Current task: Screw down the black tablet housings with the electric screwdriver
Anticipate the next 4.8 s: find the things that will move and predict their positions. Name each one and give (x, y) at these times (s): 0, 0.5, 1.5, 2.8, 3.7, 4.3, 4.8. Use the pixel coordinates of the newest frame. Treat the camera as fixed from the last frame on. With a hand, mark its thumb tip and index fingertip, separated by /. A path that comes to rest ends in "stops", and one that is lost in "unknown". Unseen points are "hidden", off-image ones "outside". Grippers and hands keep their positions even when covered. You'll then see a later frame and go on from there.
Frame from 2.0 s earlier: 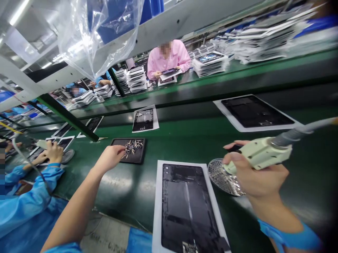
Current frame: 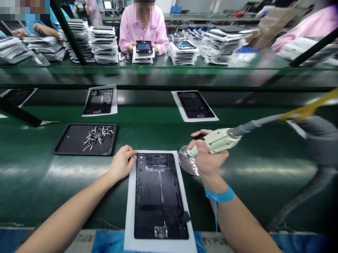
pale green electric screwdriver: (217, 142) (149, 141) (201, 136) (214, 137) (175, 161) (199, 150) (218, 145)
black tablet housing on white sheet: (159, 195) (155, 201) (160, 198) (157, 151) (152, 151) (157, 152) (132, 112)
left hand: (132, 156)/(138, 155) (134, 156)/(141, 156) (147, 152)/(147, 149) (147, 122)/(148, 124) (147, 121)/(149, 124) (134, 158)/(132, 160) (106, 111)/(107, 112)
right hand: (195, 138)/(200, 133) (133, 147)/(137, 137) (181, 137)/(185, 128) (195, 135)/(201, 129) (156, 166)/(159, 153) (178, 154)/(181, 142) (196, 144)/(200, 136)

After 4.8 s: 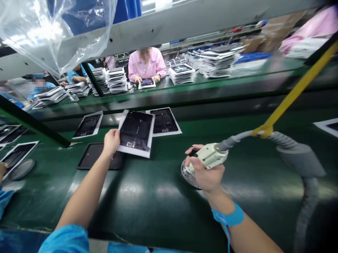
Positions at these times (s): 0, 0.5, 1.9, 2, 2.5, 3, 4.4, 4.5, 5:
pale green electric screwdriver: (210, 156) (208, 155) (216, 150) (215, 151) (216, 150) (215, 151) (203, 147) stops
black tablet housing on white sheet: (136, 131) (97, 128) stops
black tablet housing on white sheet: (164, 121) (160, 119) (165, 212) (165, 212) (165, 212) (166, 213) (165, 209) stops
left hand: (117, 131)/(119, 132) (151, 131)/(152, 129) (126, 177)/(126, 179) (108, 162)/(109, 165) (101, 160)/(102, 163) (135, 165)/(138, 164) (146, 174)/(148, 168) stops
right hand: (189, 155)/(194, 148) (189, 154)/(193, 147) (195, 150)/(200, 145) (194, 150)/(199, 145) (194, 150)/(199, 145) (194, 150)/(198, 146) (185, 148)/(190, 143) stops

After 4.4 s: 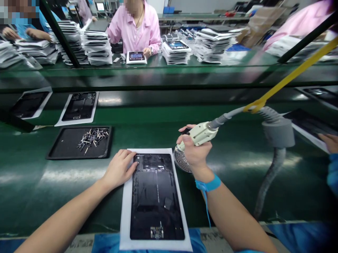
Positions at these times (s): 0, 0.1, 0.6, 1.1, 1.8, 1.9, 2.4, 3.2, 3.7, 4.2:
pale green electric screwdriver: (201, 134) (200, 134) (199, 134) (148, 142) (142, 142) (148, 139) (211, 135) (200, 133) (200, 133) (201, 141)
black tablet housing on white sheet: (156, 195) (156, 195) (155, 195) (155, 201) (155, 200) (155, 200) (154, 195) (152, 152) stops
left hand: (136, 162)/(137, 155) (136, 162)/(137, 156) (136, 162)/(137, 154) (138, 166)/(139, 155) (137, 165)/(139, 156) (135, 166)/(138, 156) (148, 151)/(146, 154) (147, 124)/(146, 126) stops
right hand: (182, 134)/(186, 129) (181, 134)/(186, 129) (182, 134)/(187, 129) (132, 147)/(137, 136) (128, 148)/(134, 136) (135, 144)/(140, 132) (191, 134)/(196, 128) (182, 134)/(187, 127) (181, 134)/(187, 127) (181, 142)/(184, 133)

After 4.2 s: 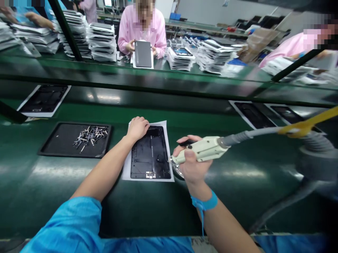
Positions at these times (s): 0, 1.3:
left hand: (149, 125)/(148, 127) (127, 151)/(125, 153)

